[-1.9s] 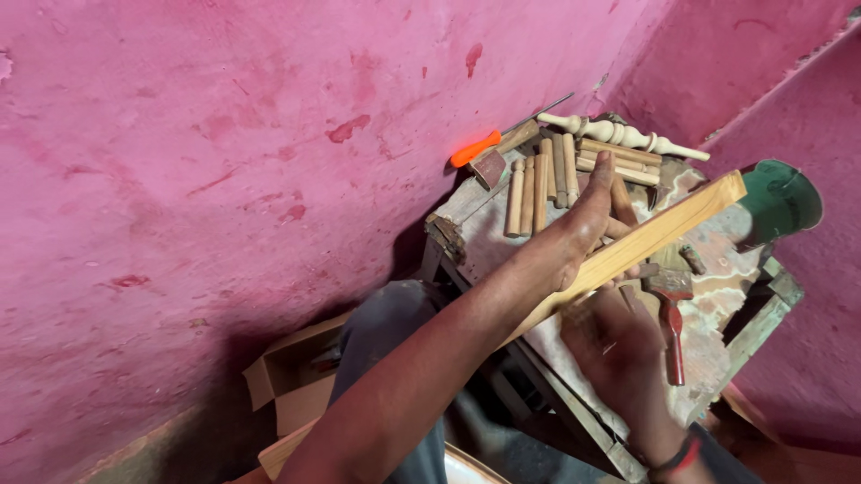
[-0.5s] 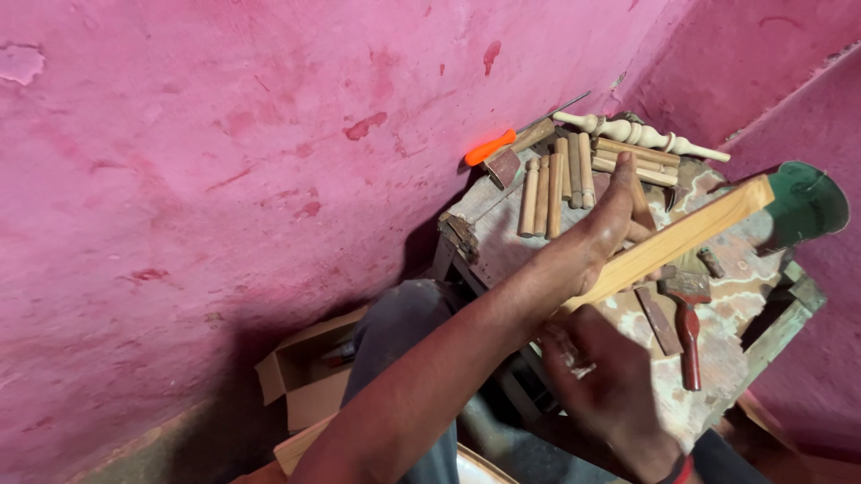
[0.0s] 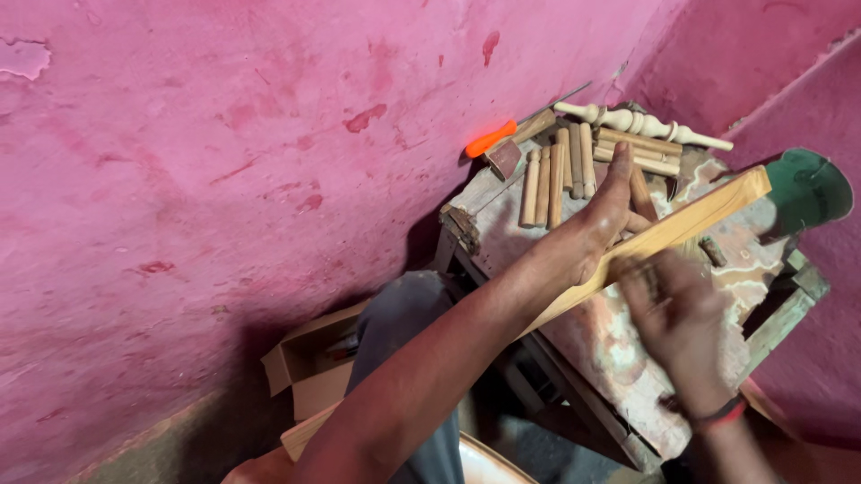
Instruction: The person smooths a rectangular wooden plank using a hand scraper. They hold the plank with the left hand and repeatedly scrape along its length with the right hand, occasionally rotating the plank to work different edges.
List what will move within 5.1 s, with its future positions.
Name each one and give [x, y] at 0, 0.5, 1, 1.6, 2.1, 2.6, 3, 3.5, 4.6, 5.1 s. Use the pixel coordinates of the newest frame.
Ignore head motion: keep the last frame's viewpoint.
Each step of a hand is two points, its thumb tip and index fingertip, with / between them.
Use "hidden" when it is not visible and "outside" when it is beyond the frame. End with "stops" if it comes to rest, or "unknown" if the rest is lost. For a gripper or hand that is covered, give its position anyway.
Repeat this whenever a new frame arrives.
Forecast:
long wooden plank: [565, 296] [558, 299] [553, 306] [557, 299] [565, 291] [567, 283] [583, 281] [571, 294] [648, 278] [668, 263]
folded sandpaper piece: [640, 280] [672, 255] [642, 275] [555, 341] [591, 315] [630, 287] [662, 264] [691, 259] [808, 281] [759, 291]
left hand: [615, 149]/[657, 237] [612, 153]/[655, 244] [618, 149]/[652, 232] [609, 148]/[652, 249] [602, 143]/[651, 231] [599, 131]/[658, 219] [603, 134]/[678, 231] [613, 153]/[642, 212] [779, 189]/[761, 178] [724, 153]/[742, 196]
right hand: [622, 269]/[626, 269] [657, 244]/[660, 243] [636, 264]/[636, 260] [558, 337]/[566, 337] [565, 330]/[572, 329] [543, 345]/[546, 328] [662, 274]/[667, 255] [715, 270]/[691, 262] [796, 292]/[814, 283] [737, 287]/[744, 271]

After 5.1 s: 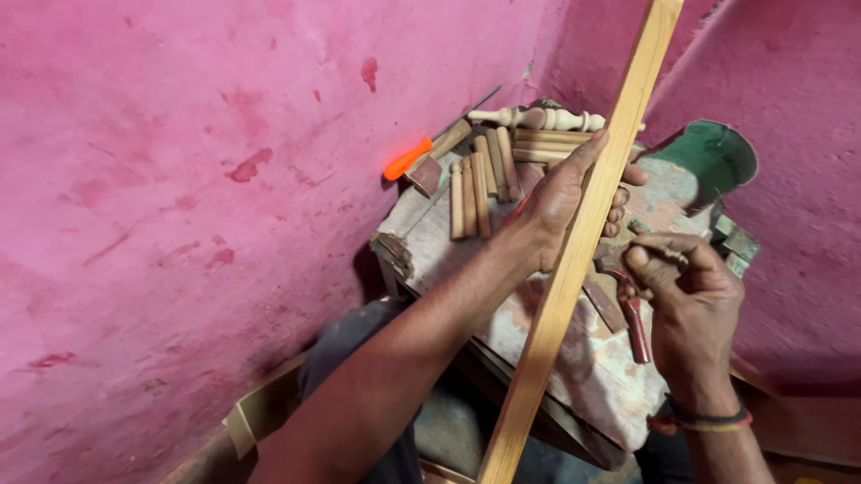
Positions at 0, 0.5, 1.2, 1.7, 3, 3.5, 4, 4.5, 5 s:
long wooden plank: [581, 242] [574, 220] [600, 155] [575, 150] [580, 186] [601, 197] [586, 193] stops
folded sandpaper piece: [659, 253] [577, 292] [838, 255] outside [683, 226] [699, 241] [715, 248] [678, 239] [607, 223]
left hand: [600, 129]/[633, 165] [570, 122]/[624, 152] [583, 127]/[572, 130] [579, 131]/[568, 130] [390, 109]/[492, 87] [429, 107]/[481, 146] [428, 104]/[467, 142] [433, 113]/[474, 146] [433, 120]/[467, 159]
right hand: [639, 253]/[642, 237] [572, 278]/[571, 287] [839, 240]/[832, 247] outside [682, 222]/[679, 207] [712, 244]/[692, 237] [729, 240]/[699, 247] [677, 243]/[679, 235] [613, 230]/[609, 228]

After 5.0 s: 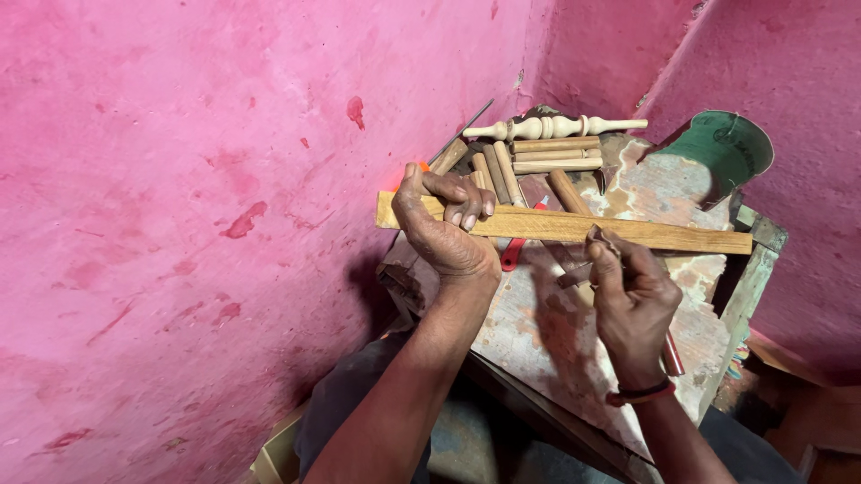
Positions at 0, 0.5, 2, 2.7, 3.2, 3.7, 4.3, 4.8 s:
folded sandpaper piece: [601, 242] [577, 240] [648, 235] [572, 243] [557, 241] [561, 234] [631, 238] [636, 236]
left hand: [405, 171]/[445, 204] [403, 175]/[441, 208] [404, 176]/[441, 211] [414, 177]/[448, 214] stops
right hand: [608, 249]/[605, 246] [578, 249]/[576, 245] [643, 230]/[641, 231] [566, 251]/[565, 248] [552, 255]/[554, 246] [558, 248]/[557, 241] [623, 230]/[623, 236] [624, 230]/[624, 237]

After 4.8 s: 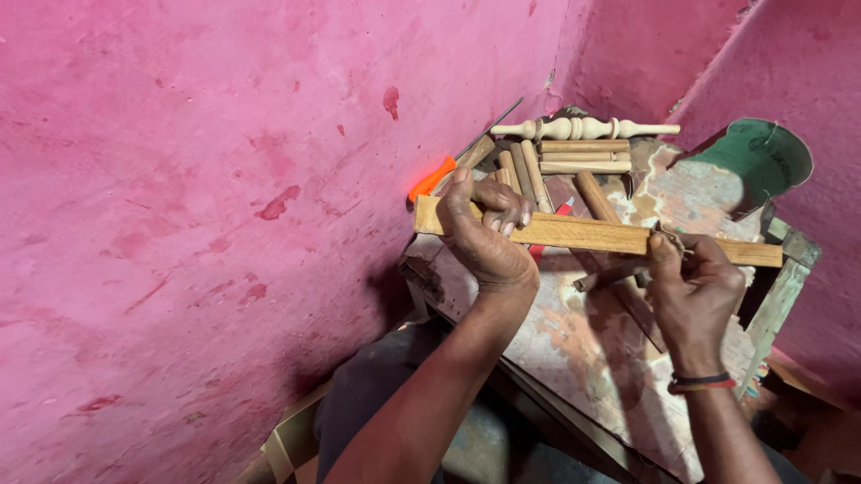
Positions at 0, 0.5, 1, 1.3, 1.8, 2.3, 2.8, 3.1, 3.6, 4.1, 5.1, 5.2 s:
folded sandpaper piece: [670, 242] [676, 255] [663, 262] [649, 259] [676, 262] [689, 262] [684, 258] [635, 261] [636, 258] [642, 257] [661, 313] [616, 313]
left hand: [456, 176]/[486, 212] [457, 178]/[486, 214] [456, 176]/[483, 213] [446, 179]/[479, 211] [446, 180]/[474, 209] [451, 180]/[480, 215] [445, 180]/[477, 213] [441, 179]/[477, 213] [443, 177]/[477, 209] [443, 177]/[476, 209] [466, 165]/[500, 195] [474, 165]/[505, 198]
right hand: [658, 235]/[657, 243] [669, 247]/[666, 251] [654, 250]/[654, 251] [641, 258]/[640, 255] [668, 252]/[670, 251] [682, 256]/[681, 257] [676, 253]/[675, 252] [629, 266]/[629, 264] [636, 264]/[634, 259] [642, 255]/[639, 257] [661, 311]/[657, 312] [614, 316]/[623, 299]

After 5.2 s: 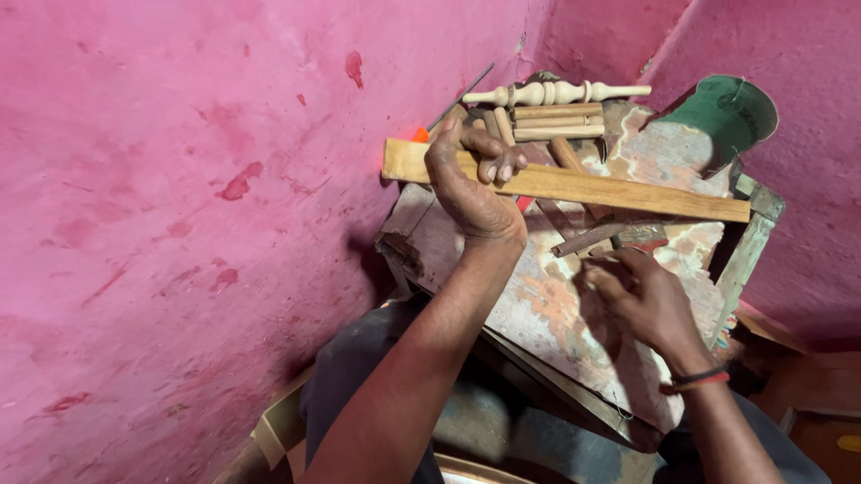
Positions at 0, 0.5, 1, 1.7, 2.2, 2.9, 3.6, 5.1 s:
folded sandpaper piece: [596, 273] [570, 280] stops
rolled sandpaper tube: [587, 239] [576, 236] [648, 230] [625, 215] [593, 218] [550, 239] [556, 251] [556, 251]
flat brown abrasive strip: [557, 219] [557, 219] [557, 219] [557, 219] [557, 219] [557, 219] [633, 233] [659, 208]
left hand: [446, 124]/[480, 158] [445, 121]/[478, 153] [443, 124]/[478, 154] [446, 136]/[479, 173] [443, 141]/[477, 174] [450, 125]/[478, 158] [450, 124]/[481, 160] [440, 144]/[476, 179]
right hand: [594, 278]/[602, 262] [576, 251]/[585, 233] [663, 223]/[657, 231] [628, 225]/[633, 213] [592, 224]/[597, 217] [572, 236]/[583, 229] [643, 248]/[642, 229] [651, 206]/[646, 204]

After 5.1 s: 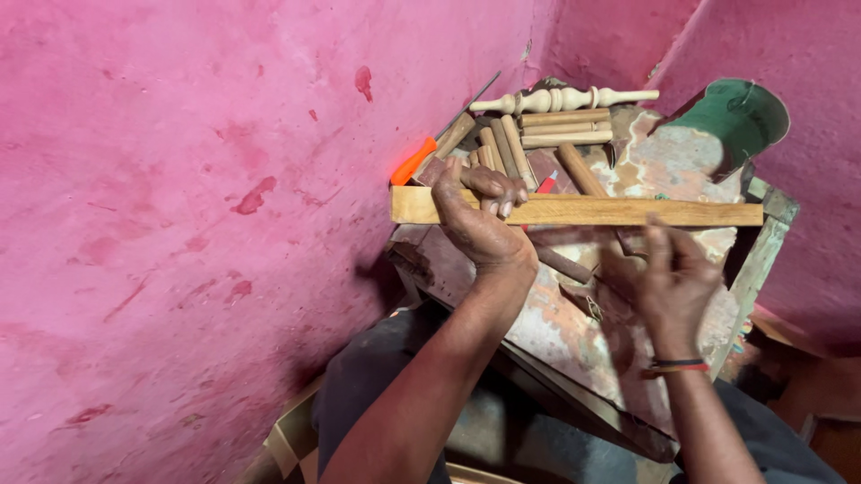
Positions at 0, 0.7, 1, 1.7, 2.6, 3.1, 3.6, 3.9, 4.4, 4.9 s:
flat brown abrasive strip: [655, 231] [570, 227] [654, 222] [568, 219] [548, 210] [537, 211] [540, 213] [638, 209] [632, 222] [636, 227]
right hand: [653, 222]/[648, 220] [581, 243]/[579, 235] [654, 221]/[652, 218] [577, 238]/[577, 226] [560, 235]/[560, 219] [554, 242]/[555, 225] [553, 237]/[555, 218] [644, 204]/[647, 201] [644, 228]/[647, 219] [642, 233]/[644, 227]

